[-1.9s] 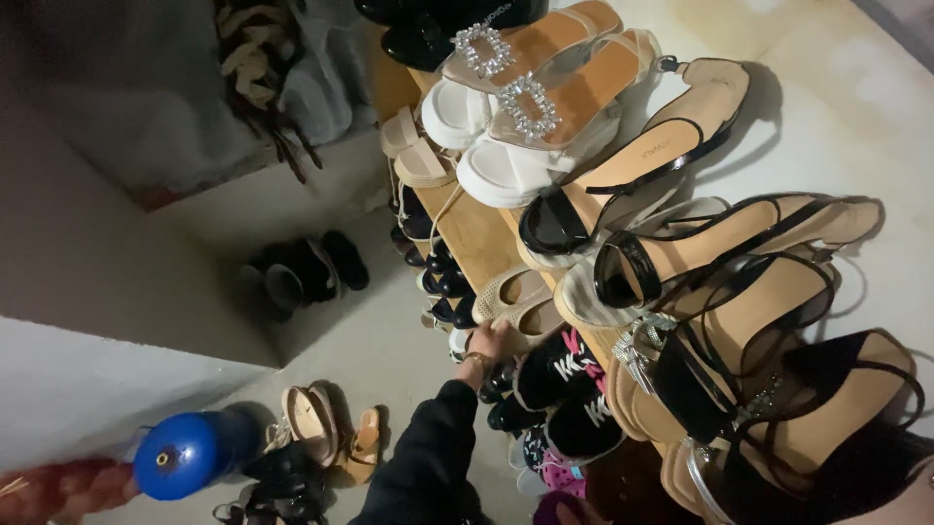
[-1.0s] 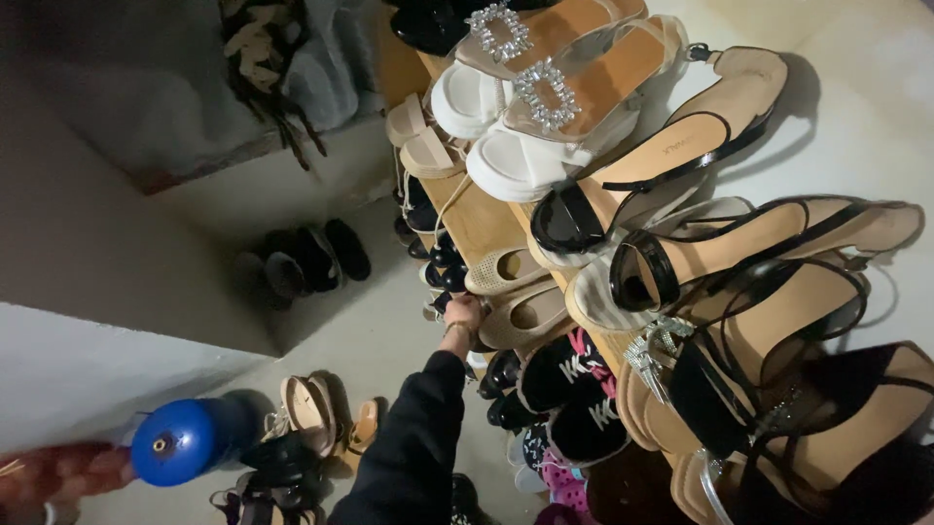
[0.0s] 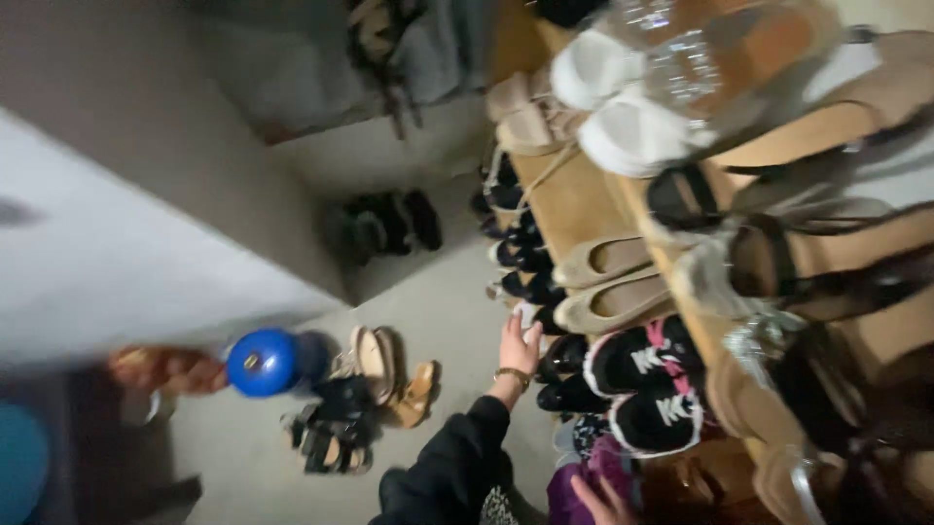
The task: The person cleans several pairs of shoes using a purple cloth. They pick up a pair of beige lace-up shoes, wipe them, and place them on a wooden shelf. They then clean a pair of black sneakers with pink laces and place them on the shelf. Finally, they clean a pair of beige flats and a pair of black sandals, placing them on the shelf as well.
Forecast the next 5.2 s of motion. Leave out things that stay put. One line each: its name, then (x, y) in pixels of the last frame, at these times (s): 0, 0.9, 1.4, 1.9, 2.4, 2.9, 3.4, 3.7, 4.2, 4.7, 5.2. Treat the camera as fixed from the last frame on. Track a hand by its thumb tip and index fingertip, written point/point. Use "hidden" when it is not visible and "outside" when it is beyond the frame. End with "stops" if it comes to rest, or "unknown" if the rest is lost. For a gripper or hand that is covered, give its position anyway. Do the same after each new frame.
purple cloth: (581, 493) (448, 520) outside outside outside outside (411, 524) (410, 466) (357, 416) (383, 460) outside
black strappy sandal: (330, 440) (330, 440) (330, 440) (330, 440) (303, 452) (301, 473) (277, 497) outside outside outside outside
left hand: (539, 327)/(518, 309) outside outside (354, 507)/(333, 505) (353, 469)/(324, 465) (360, 498)/(332, 495) outside/(330, 504) outside/(323, 515) outside outside outside/(343, 489)
right hand: (584, 491)/(587, 479) (440, 502)/(438, 476) outside/(417, 512) outside/(411, 513) (407, 518)/(414, 505) (411, 523)/(414, 508) (409, 507)/(405, 495) (408, 447)/(407, 431) (355, 416)/(348, 388) (390, 467)/(379, 441) outside/(393, 477)

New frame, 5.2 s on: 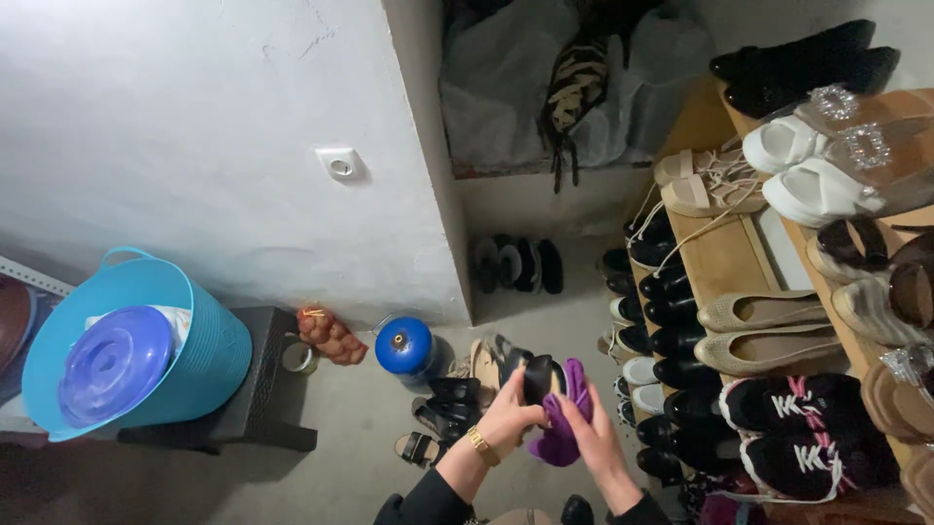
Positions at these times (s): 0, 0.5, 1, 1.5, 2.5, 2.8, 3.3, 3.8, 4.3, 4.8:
purple cloth: (563, 419) (588, 418) (575, 407) (545, 393) (531, 423) (571, 406) (571, 385) (558, 412) (579, 411) (601, 381)
black strappy sandal: (531, 379) (535, 357) (480, 363) (469, 347) (483, 354) (476, 351) (489, 354) (470, 352) (518, 342) (529, 402)
left hand: (546, 416)/(542, 367) (509, 384)/(517, 375) (475, 347)/(492, 337) (486, 344)/(490, 338) (486, 344)/(490, 343) (462, 329)/(492, 329) (480, 336)/(509, 341) (454, 325)/(489, 326) (502, 377)/(501, 340) (508, 396)/(519, 403)
right hand: (565, 398)/(569, 378) (601, 388)/(595, 372) (582, 379)/(574, 370) (517, 412)/(520, 388) (545, 429)/(526, 411) (558, 420)/(564, 386) (494, 445)/(513, 395) (554, 420)/(540, 402) (602, 351)/(585, 345) (582, 335)/(573, 329)

